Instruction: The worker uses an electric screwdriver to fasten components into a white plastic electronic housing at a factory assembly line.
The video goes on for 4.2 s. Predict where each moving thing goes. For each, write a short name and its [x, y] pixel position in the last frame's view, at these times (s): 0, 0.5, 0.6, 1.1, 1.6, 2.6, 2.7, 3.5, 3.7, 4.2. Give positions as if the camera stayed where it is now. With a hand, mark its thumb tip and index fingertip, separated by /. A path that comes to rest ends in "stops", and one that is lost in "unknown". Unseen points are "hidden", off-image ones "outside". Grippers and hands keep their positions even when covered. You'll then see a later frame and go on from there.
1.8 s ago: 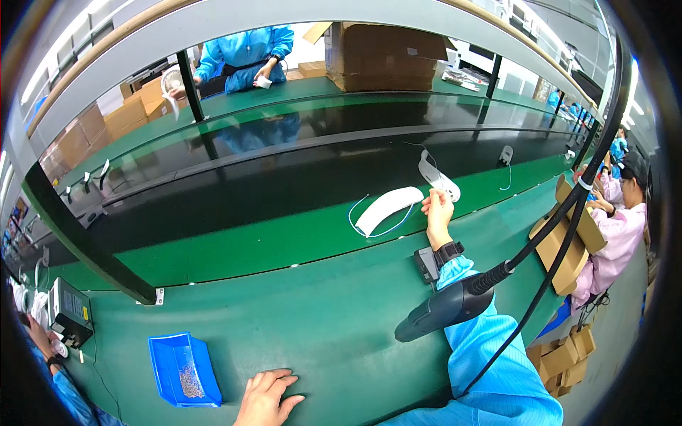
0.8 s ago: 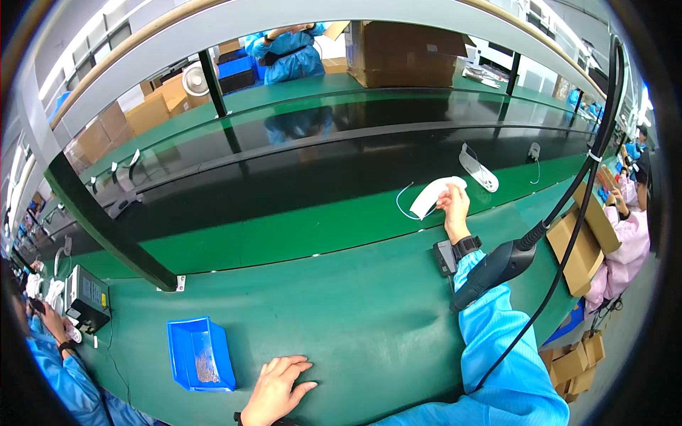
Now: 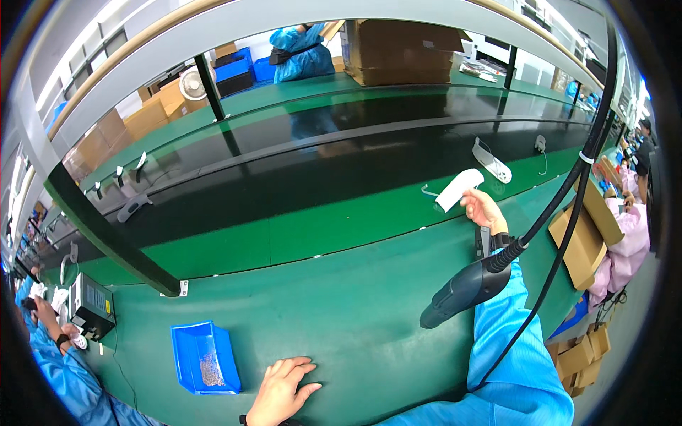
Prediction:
white curved plastic housing with wire: [458, 186] [471, 184] [471, 184] [471, 184] [477, 185] [498, 184] [498, 185] [498, 179] stops
left hand: [318, 386]/[313, 368] [317, 388]/[312, 369] [317, 388]/[311, 369] [322, 386]/[314, 368] [331, 384]/[324, 366] [329, 378]/[324, 362] stops
right hand: [471, 188]/[464, 191] [486, 194]/[490, 189] [484, 195]/[487, 190] [503, 185]/[501, 183] [498, 176]/[505, 170] [492, 176]/[496, 169] [492, 176]/[496, 169] [492, 176]/[494, 170] [469, 165]/[470, 158] [298, 263]/[293, 262]

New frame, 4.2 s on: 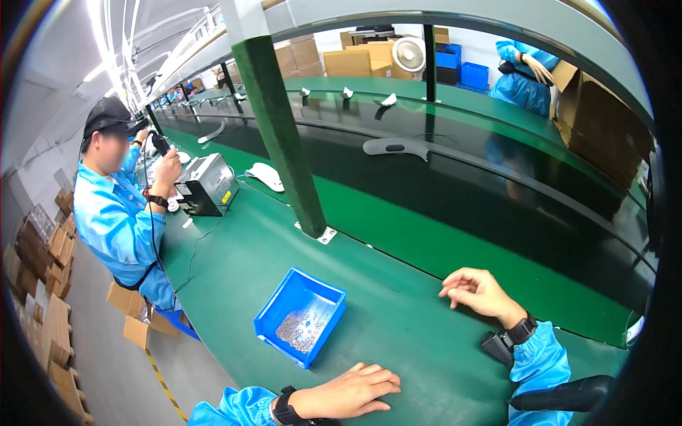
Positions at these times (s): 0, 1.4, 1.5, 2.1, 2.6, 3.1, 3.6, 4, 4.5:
white curved plastic housing with wire: [396, 147] [396, 147] [396, 147] [396, 147] [396, 147] [396, 147] [486, 174] [522, 204] [412, 399]
left hand: [387, 407]/[396, 391] [386, 414]/[397, 396] [387, 417]/[399, 398] [388, 417]/[400, 398] [394, 412]/[404, 395] [400, 401]/[406, 390] [396, 406]/[402, 394] [398, 391]/[400, 381] [404, 349]/[429, 344]

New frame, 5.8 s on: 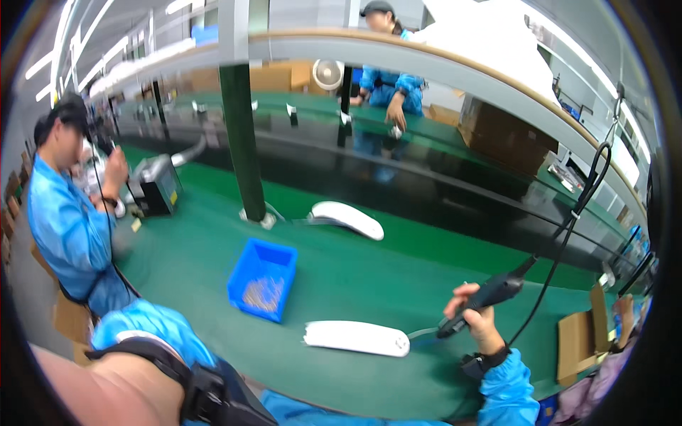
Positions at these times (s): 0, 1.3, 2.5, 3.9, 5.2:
black corded electric screwdriver: [483, 301] [487, 306] [474, 330] [452, 291] [455, 305]
right hand: [463, 316]/[457, 291] [471, 309]/[482, 292] [488, 361]/[458, 317] [451, 308]/[435, 283] [469, 328]/[438, 289]

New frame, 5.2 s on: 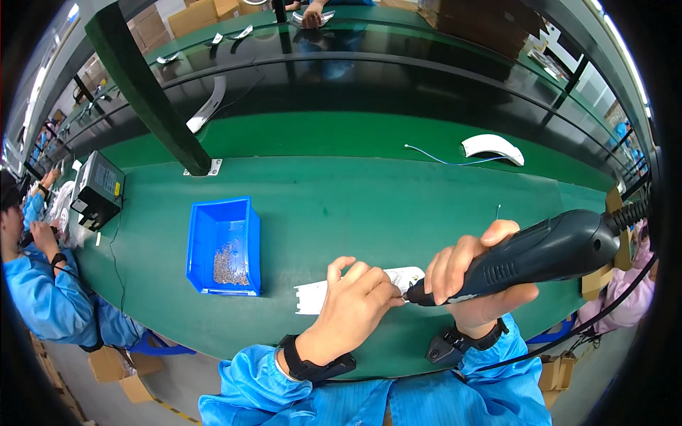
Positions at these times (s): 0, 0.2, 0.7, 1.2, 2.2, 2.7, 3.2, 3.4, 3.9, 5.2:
white curved plastic housing with wire: [360, 292] [360, 292] [360, 292] [360, 292] [360, 292] [351, 289] [347, 285] [348, 285] [486, 119] [486, 119]
white curved plastic housing with wire: [211, 104] [211, 104] [211, 104] [211, 104] [211, 104] [211, 104] [211, 104] [211, 104] [211, 104] [361, 98]
black corded electric screwdriver: [517, 259] [513, 270] [505, 274] [483, 266] [503, 295] [503, 293] [487, 282] [484, 290] [495, 295] [495, 295]
left hand: [390, 300]/[390, 293] [390, 306]/[390, 299] [299, 266]/[294, 238] [233, 259]/[231, 255] [380, 316]/[376, 312] [381, 313]/[378, 268] [373, 307]/[368, 265] [372, 306]/[367, 265] [362, 306]/[360, 259] [231, 247]/[227, 250]
right hand: [542, 300]/[484, 228] [528, 314]/[475, 243] [512, 313]/[467, 245] [485, 307]/[443, 241] [523, 338]/[476, 263] [507, 336]/[476, 265] [481, 318]/[452, 260] [472, 326]/[445, 267] [458, 270]/[410, 241] [359, 134]/[357, 114]

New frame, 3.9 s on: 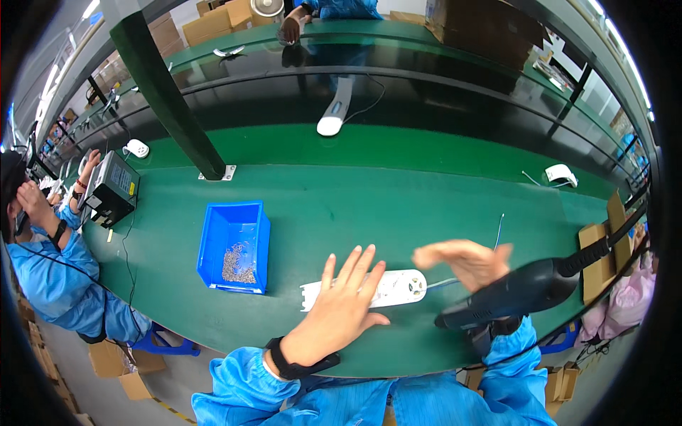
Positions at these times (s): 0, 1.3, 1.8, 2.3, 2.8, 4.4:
white curved plastic housing with wire: [337, 106] [377, 107] [388, 118] [360, 326] [364, 329] [358, 323]
black corded electric screwdriver: [509, 295] [509, 295] [509, 295] [509, 295] [543, 313] [499, 281]
left hand: [376, 311]/[377, 263] [246, 249]/[242, 252] [244, 242]/[238, 245] [243, 238]/[241, 240] [376, 324]/[375, 322] [356, 316]/[356, 313]
right hand: [475, 270]/[427, 244] [375, 144]/[373, 124] [414, 127]/[410, 111] [417, 310]/[397, 292] [561, 309]/[531, 250] [514, 318]/[468, 245]

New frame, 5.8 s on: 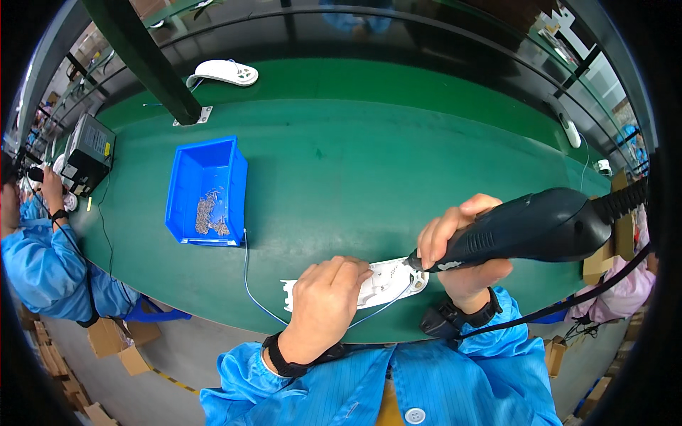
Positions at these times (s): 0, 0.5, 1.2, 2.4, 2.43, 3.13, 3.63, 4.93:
black corded electric screwdriver: [514, 232] [526, 288] [521, 281] [501, 310] [501, 309] [524, 313] [519, 295] [519, 315]
left hand: [363, 276]/[362, 273] [389, 298]/[385, 291] [218, 213]/[218, 203] [260, 247]/[255, 244] [290, 266]/[287, 263] [387, 309]/[392, 287] [358, 266]/[355, 262] [363, 269]/[357, 272]
right hand: [517, 283]/[462, 202] [537, 347]/[503, 259] [534, 341]/[495, 251] [475, 365]/[451, 280] [475, 363]/[449, 278] [526, 367]/[503, 278] [529, 336]/[503, 260] [495, 358]/[476, 276]

